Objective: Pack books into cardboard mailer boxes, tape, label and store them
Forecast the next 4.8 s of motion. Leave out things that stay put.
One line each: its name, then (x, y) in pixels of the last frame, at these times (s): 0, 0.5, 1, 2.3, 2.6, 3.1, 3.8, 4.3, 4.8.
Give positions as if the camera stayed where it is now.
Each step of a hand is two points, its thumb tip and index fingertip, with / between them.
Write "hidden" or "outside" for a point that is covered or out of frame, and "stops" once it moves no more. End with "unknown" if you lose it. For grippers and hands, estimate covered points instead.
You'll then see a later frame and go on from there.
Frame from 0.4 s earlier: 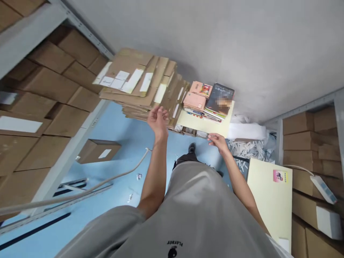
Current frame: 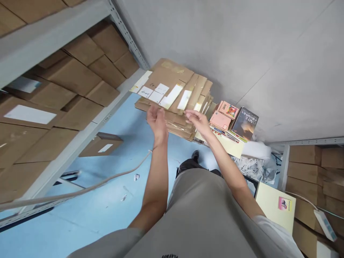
small cardboard mailer box: (161, 82) (163, 83) (174, 89) (284, 233) (275, 243) (274, 243) (280, 244) (283, 247) (271, 240)
left hand: (161, 108)/(154, 103) (161, 101)/(156, 99) (159, 94)/(156, 99) (286, 211)/(289, 209) (285, 232)/(288, 231) (287, 235)/(288, 232) (276, 236)/(279, 234) (283, 233)/(292, 234) (272, 226)/(288, 230)
right hand: (184, 113)/(183, 112) (169, 108)/(170, 101) (169, 116)/(170, 107) outside outside outside outside outside outside

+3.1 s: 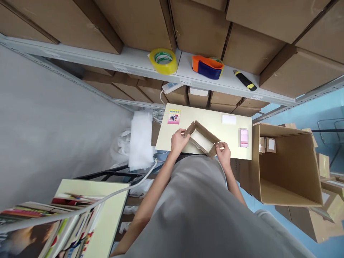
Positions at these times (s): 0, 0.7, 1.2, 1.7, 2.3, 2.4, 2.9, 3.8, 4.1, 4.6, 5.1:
small cardboard mailer box: (202, 139) (201, 134) (203, 130) (202, 137) (201, 138) (201, 137) (200, 135) (177, 146) stops
orange and blue tape dispenser: (207, 67) (207, 67) (207, 67) (207, 67) (207, 67) (207, 67) (207, 67) (196, 71) (192, 117) (194, 124) (196, 122)
left hand: (188, 135)/(187, 132) (191, 146)/(191, 140) (190, 135)/(189, 124) (190, 140)/(189, 124) (188, 137)/(189, 136) (188, 136)/(190, 135) (189, 134)/(191, 133) (193, 99)/(196, 99) (187, 131)/(190, 130) (187, 136)/(190, 135) (191, 135)/(192, 135)
right hand: (217, 144)/(218, 143) (209, 137)/(210, 135) (215, 135)/(219, 123) (212, 140)/(217, 127) (212, 138)/(213, 137) (213, 137)/(213, 136) (214, 136)/(212, 135) (197, 79)/(202, 75) (192, 125)/(194, 120) (192, 132)/(193, 125) (194, 131)/(196, 125)

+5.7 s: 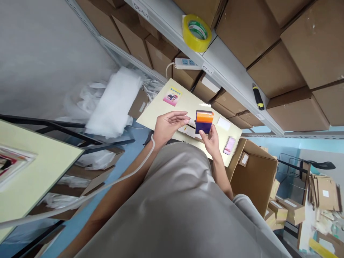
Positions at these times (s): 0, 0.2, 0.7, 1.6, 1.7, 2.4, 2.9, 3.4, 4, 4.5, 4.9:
orange and blue tape dispenser: (204, 122) (201, 127) (197, 129) (194, 130) (194, 130) (193, 132) (194, 132) (197, 131) stops
left hand: (193, 122)/(188, 115) (189, 119)/(183, 111) (186, 115)/(183, 108) (188, 115)/(187, 109) (188, 114)/(188, 109) (186, 110)/(189, 110) (186, 110)/(187, 109) (190, 116)/(188, 108) (197, 120)/(193, 119) (192, 127)/(192, 121) (193, 124)/(193, 120)
right hand: (200, 130)/(202, 123) (198, 135)/(201, 128) (196, 138)/(199, 129) (194, 138)/(196, 131) (194, 139)/(196, 131) (194, 143)/(197, 133) (194, 143)/(197, 132) (197, 140)/(200, 131) stops

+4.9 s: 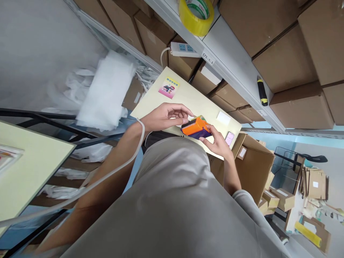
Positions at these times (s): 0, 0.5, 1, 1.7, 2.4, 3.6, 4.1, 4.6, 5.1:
small cardboard mailer box: (191, 119) (191, 119) (191, 119) (191, 119) (183, 109) (210, 125) (210, 126) (203, 123) (198, 121)
orange and blue tape dispenser: (196, 128) (193, 130) (196, 132) (198, 123) (199, 123) (218, 132) (218, 135) (218, 137) (218, 139)
left hand: (192, 123)/(192, 117) (192, 124)/(187, 122) (183, 118)/(178, 119) (176, 114)/(170, 115) (184, 120)/(181, 119) (178, 119)/(175, 117) (179, 118)/(177, 115) (176, 117)/(175, 114) (184, 123)/(179, 119)
right hand: (198, 138)/(200, 128) (194, 136)/(195, 131) (201, 136)/(202, 138) (200, 127)/(207, 131) (200, 128)/(203, 130) (213, 137)/(213, 137) unknown

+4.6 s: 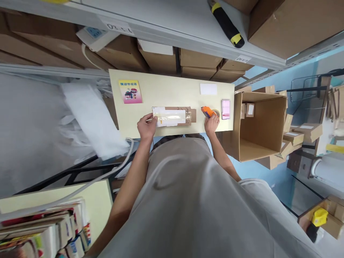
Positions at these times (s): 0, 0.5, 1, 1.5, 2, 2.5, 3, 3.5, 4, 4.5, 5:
small cardboard mailer box: (172, 117) (174, 114) (172, 105) (171, 115) (170, 112) (170, 112) (172, 117) (172, 116) (173, 115) (175, 116) (175, 117)
left hand: (156, 117)/(154, 114) (168, 117)/(162, 116) (151, 122)/(154, 112) (152, 115)/(149, 105) (151, 119)/(152, 114) (150, 115)/(148, 108) (164, 127)/(162, 125) (167, 133)/(163, 130) (162, 130)/(165, 128) (159, 119)/(158, 114) (160, 121)/(155, 115)
right hand: (208, 117)/(213, 113) (182, 114)/(191, 112) (189, 118)/(191, 114) (188, 111)/(190, 110) (186, 120)/(190, 116) (185, 111)/(189, 99) (181, 116)/(181, 105) (182, 100)/(187, 102) (187, 101)/(189, 103) (189, 103)/(191, 103) (184, 118)/(187, 118)

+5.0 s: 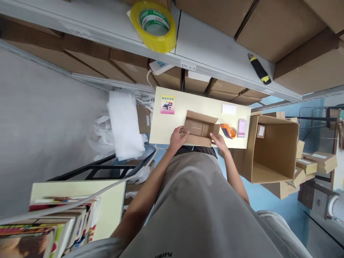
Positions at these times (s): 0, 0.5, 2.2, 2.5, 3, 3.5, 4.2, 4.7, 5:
small cardboard mailer box: (199, 130) (207, 100) (205, 103) stops
white foam wrap sheet: hidden hidden (90, 151) (55, 153) (90, 123) (179, 129) (190, 129) (202, 128) (194, 133)
left hand: (188, 131)/(183, 126) (197, 105)/(190, 100) (96, 153)/(94, 153) (69, 155)/(69, 154) (93, 136)/(97, 135) (168, 130)/(168, 131) (175, 134)/(176, 131) (202, 133)/(200, 130) (195, 132)/(194, 136)
right hand: (210, 131)/(210, 132) (216, 104)/(216, 105) (117, 156)/(120, 156) (100, 147)/(104, 146) (99, 120)/(104, 115) (190, 127)/(192, 122) (200, 129)/(205, 124) (208, 137)/(208, 138) (191, 144)/(195, 140)

